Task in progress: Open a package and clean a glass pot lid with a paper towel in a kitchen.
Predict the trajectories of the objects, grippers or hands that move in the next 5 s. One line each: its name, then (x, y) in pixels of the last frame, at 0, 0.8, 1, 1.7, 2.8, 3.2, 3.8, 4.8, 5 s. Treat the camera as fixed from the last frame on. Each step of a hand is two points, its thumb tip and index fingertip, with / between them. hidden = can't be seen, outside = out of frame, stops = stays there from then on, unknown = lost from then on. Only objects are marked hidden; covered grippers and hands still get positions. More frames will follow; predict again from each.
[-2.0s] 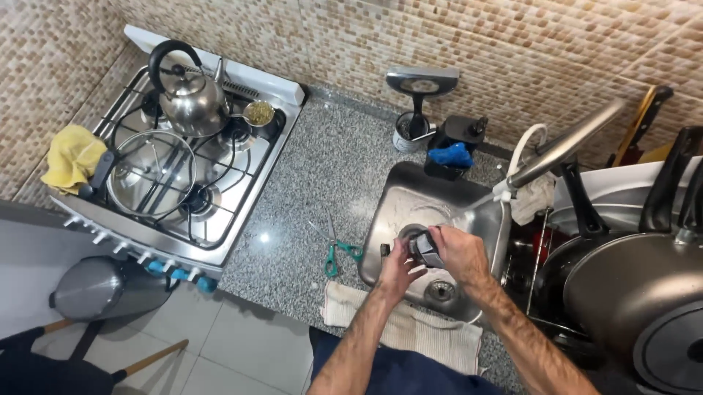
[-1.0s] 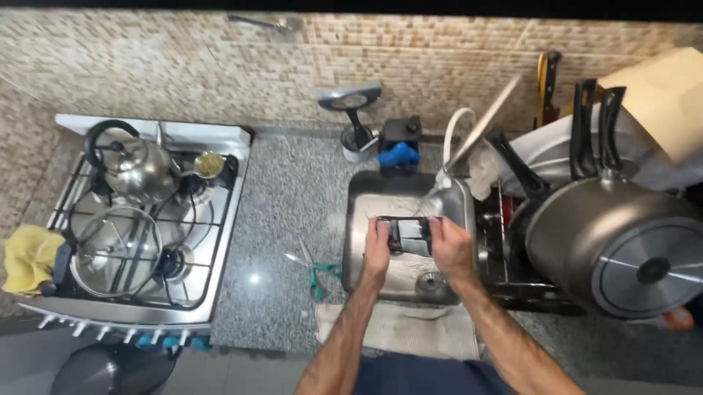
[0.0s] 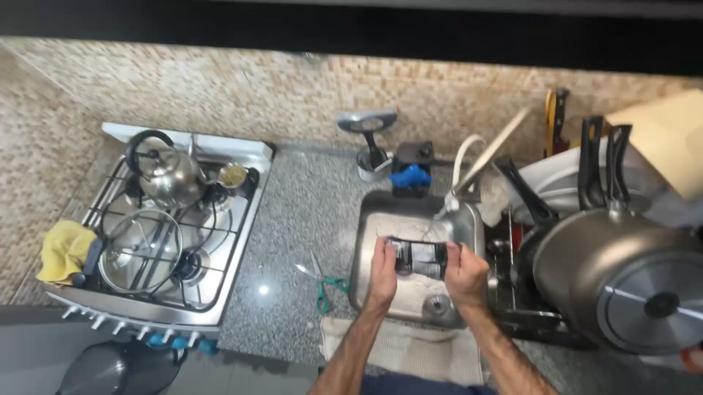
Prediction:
black barbecue sauce pouch: (418, 258) (415, 260) (406, 262) (395, 259) (416, 260) (415, 266) (416, 271) (420, 269) (427, 266)
left hand: (390, 259)/(395, 250) (384, 243)/(392, 240) (380, 245)/(379, 238) (388, 254)/(386, 253) (408, 262)/(394, 254) (404, 266)/(403, 255) (405, 280)/(409, 262) (428, 298)/(426, 261) (425, 291)/(420, 268)
right hand: (448, 252)/(451, 261) (439, 235)/(442, 241) (437, 248)/(442, 249) (422, 287)/(421, 281) (421, 274)/(433, 278) (420, 278)/(426, 280) (428, 272)/(432, 271) (433, 270)/(438, 268) (440, 264)/(446, 261)

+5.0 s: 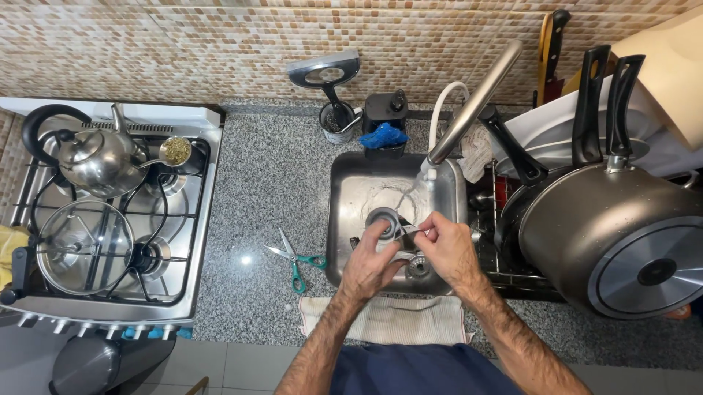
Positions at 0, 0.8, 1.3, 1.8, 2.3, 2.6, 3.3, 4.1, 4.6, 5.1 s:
black barbecue sauce pouch: (404, 237) (398, 195) (399, 198) (399, 221) (394, 228) (399, 244) (412, 239) (410, 241) (404, 236) (393, 244)
left hand: (404, 264)/(397, 242) (389, 213)/(392, 208) (392, 212)/(396, 207) (363, 264)/(363, 248) (358, 299)/(356, 289) (358, 300)/(355, 292) (358, 303)/(356, 294) (360, 303)/(358, 297) (360, 302)/(357, 295) (360, 287)/(356, 280)
right hand: (419, 234)/(425, 229) (412, 189)/(417, 189) (403, 209)/(411, 193) (411, 221)/(412, 217) (407, 233)/(410, 230) (408, 234)/(410, 232) (419, 237)/(417, 244) (419, 238)/(417, 241) (415, 238)/(413, 240) (411, 237)/(407, 238)

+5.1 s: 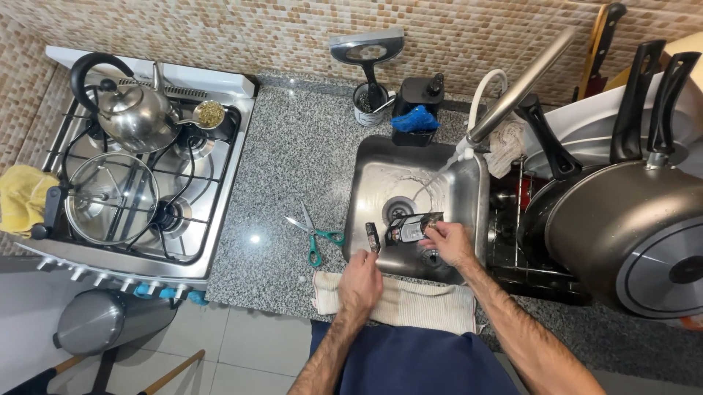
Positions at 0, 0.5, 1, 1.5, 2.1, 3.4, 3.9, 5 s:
black barbecue sauce pouch: (413, 228) (402, 208) (394, 199) (374, 215) hidden (369, 250) stops
narrow cut-off pouch strip: (372, 236) (372, 236) (372, 236) (394, 229) (420, 220) (447, 200) (453, 198) (460, 203)
left hand: (376, 266)/(373, 259) (384, 207)/(378, 200) (386, 208)/(391, 200) (368, 228)/(366, 221) (393, 252)/(384, 248) (433, 216)/(433, 214) (433, 215)/(434, 213) (438, 216)/(442, 217)
right hand: (430, 225)/(425, 226) (437, 236)/(437, 222) (436, 242)/(435, 234) (372, 244)/(375, 234) (419, 231)/(419, 229) (440, 223)/(440, 212) (443, 223)/(442, 211) (450, 225)/(450, 214)

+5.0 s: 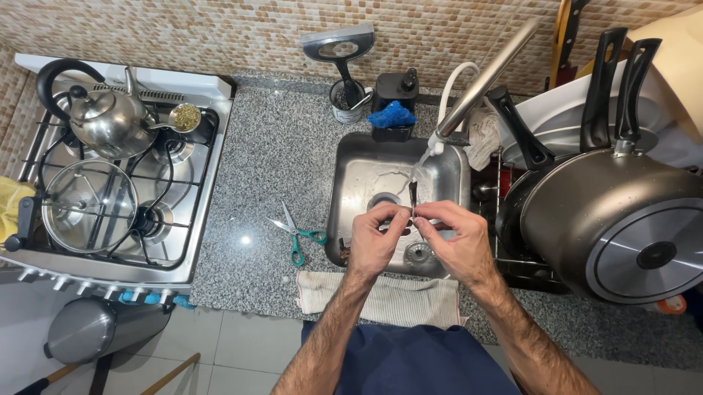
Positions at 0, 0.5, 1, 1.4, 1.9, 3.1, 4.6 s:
narrow cut-off pouch strip: (413, 200) (413, 201) (413, 203) (414, 205) (420, 203) (416, 169) (412, 174)
left hand: (407, 213)/(412, 214) (408, 214)/(414, 215) (407, 214)/(412, 215) (408, 211)/(409, 212) (413, 211)/(405, 212) (409, 172)/(403, 176) (406, 181)/(400, 181)
right hand: (417, 222)/(417, 210) (419, 223)/(418, 211) (417, 224)/(418, 212) (416, 224)/(416, 211) (420, 212)/(423, 211) (420, 170)/(424, 172) (417, 180)/(421, 178)

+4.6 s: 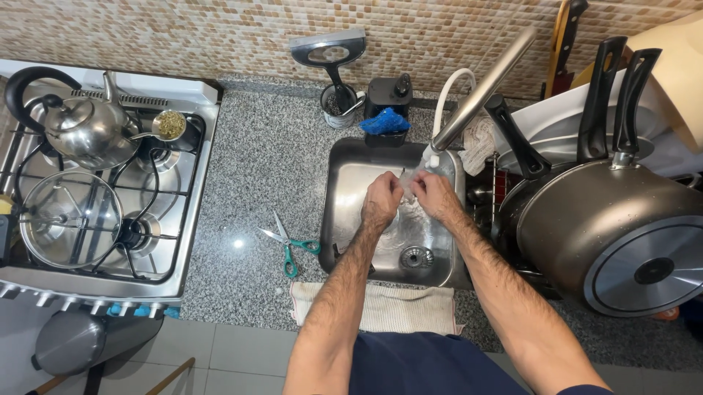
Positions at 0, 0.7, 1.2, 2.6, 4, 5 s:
black barbecue sauce pouch: (337, 253) (337, 253) (337, 253) (422, 246) (411, 277) (329, 263)
narrow cut-off pouch strip: (406, 183) (388, 177) (346, 202) (456, 290) (437, 281) (378, 272)
left hand: (399, 187)/(394, 186) (393, 184)/(385, 167) (350, 213)/(346, 191) (373, 222)/(385, 219) (349, 244)/(359, 232) (325, 249)/(323, 242)
right hand: (411, 185)/(415, 183) (414, 175)/(411, 174) (408, 168)/(404, 168) (456, 288)/(457, 286) (424, 272)/(426, 268) (376, 224)/(375, 228)

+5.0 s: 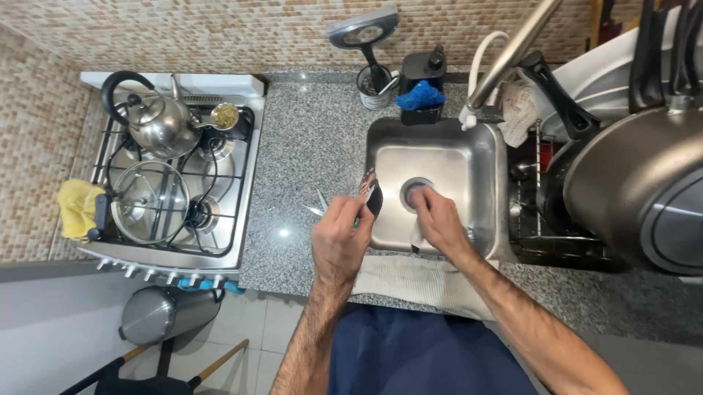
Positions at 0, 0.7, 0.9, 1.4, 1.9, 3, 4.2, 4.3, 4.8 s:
black barbecue sauce pouch: (370, 194) (267, 185) (259, 183) (246, 167) (258, 155) (296, 158) (331, 156) (340, 152) (362, 183)
narrow cut-off pouch strip: (417, 234) (322, 189) stops
green-handled scissors: (325, 213) (339, 230) (342, 226) (340, 243) (401, 233) (375, 224) (396, 212) (402, 212) (424, 216)
left hand: (366, 208)/(364, 200) (266, 201)/(261, 203) (260, 197)/(255, 202) (256, 192)/(251, 196) (273, 181)/(267, 181) (312, 212)/(311, 204) (339, 217)/(337, 182) (341, 206)/(340, 180) (369, 243)/(373, 212)
right hand: (414, 193)/(414, 199) (322, 250)/(335, 219) (334, 239)/(339, 220) (341, 254)/(344, 229) (396, 257)/(400, 236) (366, 255)/(367, 274) (390, 243)/(379, 263) (391, 244)/(377, 261) (408, 245)/(403, 256)

